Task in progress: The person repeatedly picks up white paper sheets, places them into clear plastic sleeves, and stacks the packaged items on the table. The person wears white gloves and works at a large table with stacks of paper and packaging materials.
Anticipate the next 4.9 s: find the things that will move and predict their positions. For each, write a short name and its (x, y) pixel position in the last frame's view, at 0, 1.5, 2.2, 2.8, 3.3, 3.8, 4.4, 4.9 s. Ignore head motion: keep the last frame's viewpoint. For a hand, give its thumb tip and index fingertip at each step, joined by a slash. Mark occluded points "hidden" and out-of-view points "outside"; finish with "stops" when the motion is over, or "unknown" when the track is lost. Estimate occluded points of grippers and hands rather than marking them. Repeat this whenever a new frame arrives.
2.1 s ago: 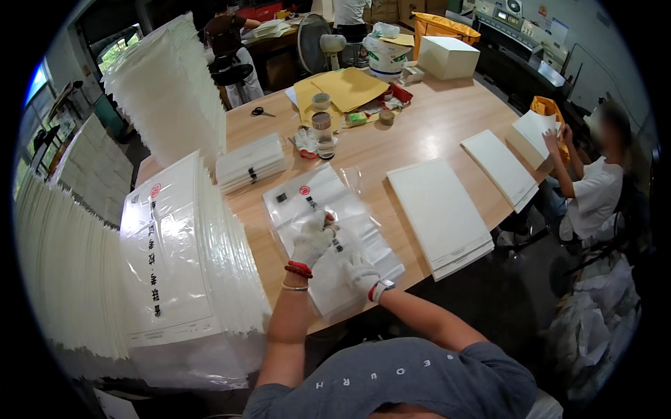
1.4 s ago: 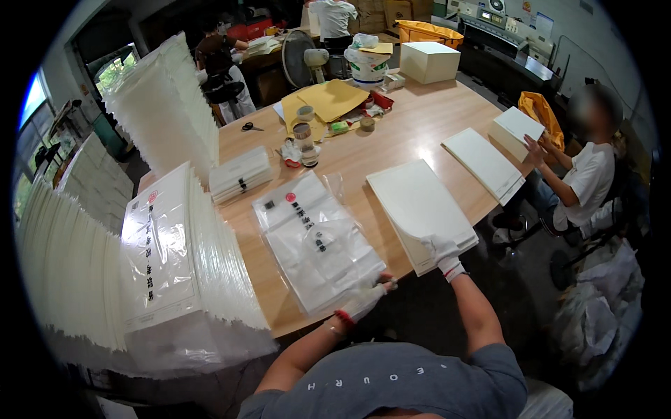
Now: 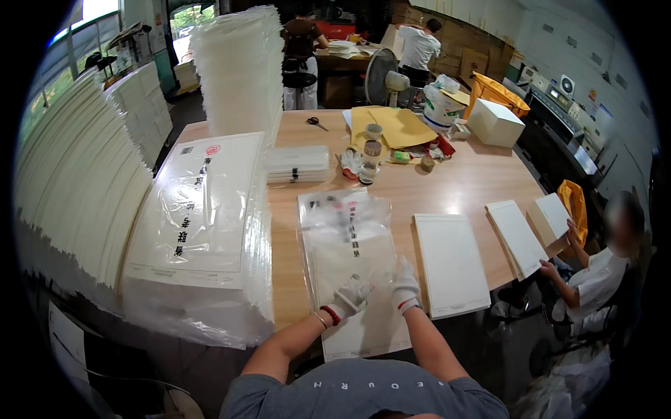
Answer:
clear printed plastic sleeve: (353, 257) (301, 243) (201, 204) stops
white paper sheet: (359, 299) (304, 232) (202, 201) stops
clear printed plastic sleeve: (320, 225) (320, 225) (320, 225) (348, 250) (349, 252) (358, 252) (352, 255) (352, 255)
white paper sheet: (451, 262) (451, 262) (451, 262) (451, 262) (451, 262) (453, 262) (430, 301) (428, 307)
left hand: (362, 297)/(369, 285) (270, 362)/(271, 367) (337, 336)/(339, 330) (357, 295)/(351, 298) (345, 249)/(345, 250) (353, 264)/(349, 246) (403, 320)/(406, 316) (400, 334)/(402, 312)
right hand: (392, 273)/(402, 263) (352, 310)/(345, 296) (366, 339)/(360, 336) (378, 307)/(372, 308) (355, 280)/(356, 268) (428, 313)/(435, 300) (418, 342)/(415, 339) (416, 326)/(415, 324)

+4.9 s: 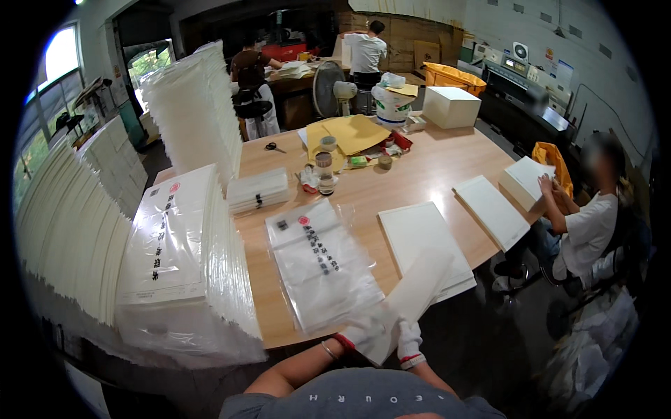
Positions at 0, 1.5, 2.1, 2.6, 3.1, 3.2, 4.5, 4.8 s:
clear printed plastic sleeve: (321, 264) (332, 266) (344, 312) (334, 302) (159, 236) (171, 239) stops
white paper sheet: (409, 299) (343, 313) (344, 311) (334, 296) (159, 225) (171, 230) (169, 236) (169, 236)
clear printed plastic sleeve: hidden (308, 237) (308, 237) (308, 237) (308, 237) (308, 237) (316, 261) (322, 257)
left hand: (383, 329)/(383, 308) (303, 312)/(296, 301) (319, 370)/(318, 364) (312, 352)/(315, 353) (108, 311)/(105, 297) (114, 306)/(119, 295) (302, 263)/(301, 268) (329, 249)/(324, 250)
right hand: (402, 319)/(402, 318) (376, 306)/(377, 285) (391, 364)/(394, 349) (406, 329)/(397, 326) (216, 316)/(208, 322) (210, 328)/(204, 329) (350, 288)/(357, 280) (321, 270)/(321, 264)

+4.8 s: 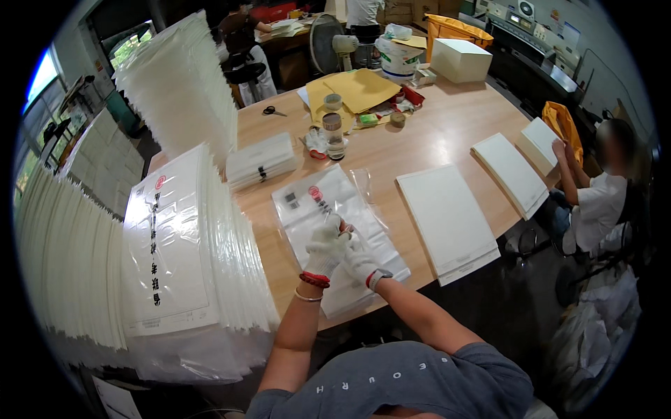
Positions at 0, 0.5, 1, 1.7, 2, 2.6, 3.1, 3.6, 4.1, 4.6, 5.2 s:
clear printed plastic sleeve: (338, 237) (343, 236) (336, 244) (336, 243) (335, 235) (358, 225) (368, 287) (362, 286) (199, 243) (166, 250) (166, 250)
white paper sheet: (447, 218) (448, 218) (434, 269) (438, 268) (399, 283) (372, 282) (368, 291) (361, 281) (195, 230) (166, 246) (166, 246)
clear printed plastic sleeve: hidden hidden hidden hidden hidden (296, 234) (296, 234) (296, 234) (296, 234) (296, 234) (335, 242)
left hand: (346, 230)/(341, 230) (354, 279)/(350, 268) (410, 296)/(411, 288) (369, 245)/(361, 229) (373, 232)/(375, 223) (329, 267)/(322, 257) (344, 345)/(338, 342) (349, 352)/(347, 351) (161, 378)/(165, 372) (311, 338)/(311, 333) (359, 281)/(355, 282)
right hand: (338, 251)/(337, 243) (439, 269)/(444, 249) (435, 309)/(434, 302) (442, 303)/(441, 298) (419, 303)/(419, 299) (399, 236)/(404, 235) (423, 323)/(422, 295) (443, 333)/(446, 314) (301, 301)/(281, 303) (349, 324)/(343, 322) (384, 292)/(380, 294)

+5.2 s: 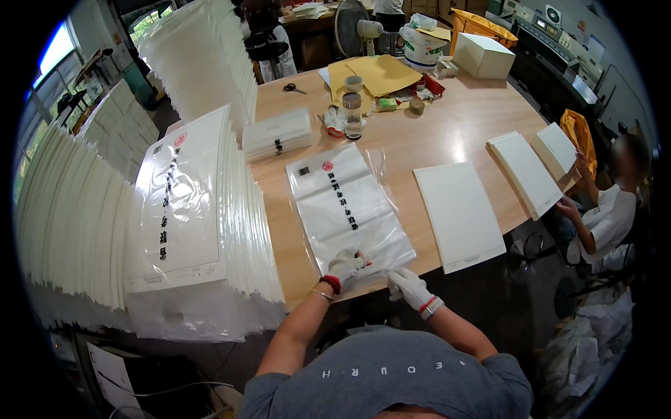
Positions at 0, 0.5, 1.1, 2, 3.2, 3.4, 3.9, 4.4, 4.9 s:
clear printed plastic sleeve: (348, 215) (349, 211) (359, 211) (353, 219) (359, 218) (367, 261) (365, 267) (197, 185) (177, 188)
white paper sheet: (458, 215) (458, 215) (461, 214) (438, 252) (369, 268) (368, 267) (364, 261) (196, 169) (177, 186)
left hand: (366, 260)/(361, 261) (350, 208)/(347, 210) (368, 248)/(364, 232) (417, 280)/(415, 256) (330, 269)/(322, 257) (337, 319)/(333, 317) (343, 324)/(345, 324) (139, 332)/(138, 324) (231, 320)/(234, 314)
right hand: (389, 272)/(385, 275) (361, 240)/(368, 218) (447, 266)/(447, 257) (436, 275)/(438, 268) (406, 264)/(409, 235) (417, 306)/(417, 283) (433, 310)/(436, 293) (287, 264)/(273, 265) (338, 270)/(326, 267)

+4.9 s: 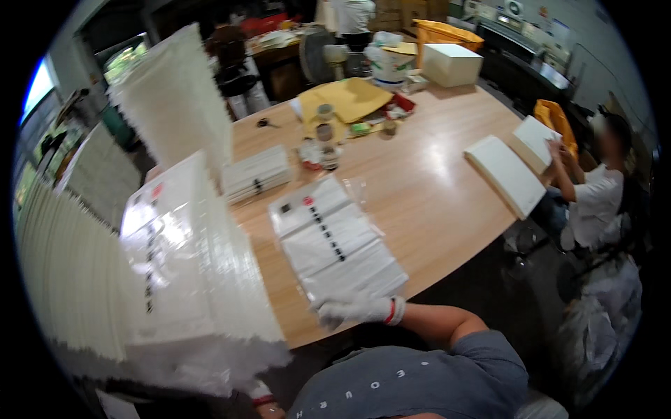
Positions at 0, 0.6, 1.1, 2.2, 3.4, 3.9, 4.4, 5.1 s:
stack of white paper sheets: (505, 175) (498, 173) (486, 190) (442, 223) stops
white paper sheet: hidden hidden hidden (437, 224) (447, 223) (452, 221) (425, 279) (378, 284)
left hand: (234, 365)/(236, 358) (345, 312)/(346, 313) (363, 320)/(363, 321) (353, 290)/(355, 292) (355, 286)/(348, 273) (423, 300)/(426, 297) (419, 341)/(408, 310) (395, 283)/(395, 265)
right hand: (327, 309)/(315, 307) (516, 164)/(520, 162) (511, 175)/(513, 179) (407, 286)/(405, 285) (438, 284)/(443, 263) (444, 265)/(444, 264) (424, 302)/(418, 295) (393, 293)/(401, 279)

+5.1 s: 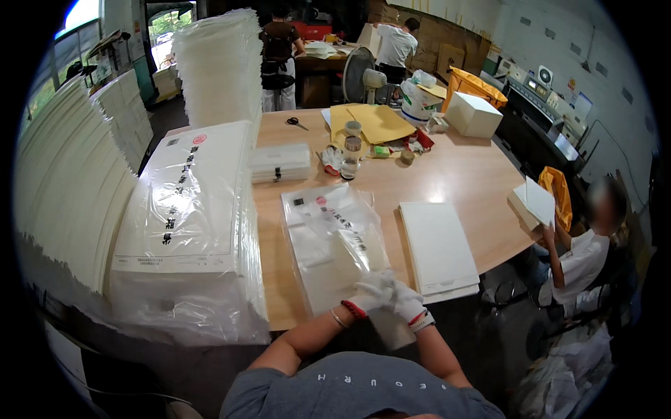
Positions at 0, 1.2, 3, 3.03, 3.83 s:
clear printed plastic sleeve: (344, 241) (356, 296) (177, 195) stops
white paper sheet: (372, 288) (358, 291) (177, 193) stops
clear printed plastic sleeve: hidden (330, 220) (340, 244) stops
left hand: (389, 289)/(393, 273) (327, 353)/(326, 351) (349, 289)/(347, 291) (349, 289)/(345, 290) (353, 242)/(350, 229)
right hand: (383, 300)/(393, 290) (396, 344)/(396, 328) (379, 315)/(374, 316) (374, 307)/(370, 309) (364, 283)/(360, 277)

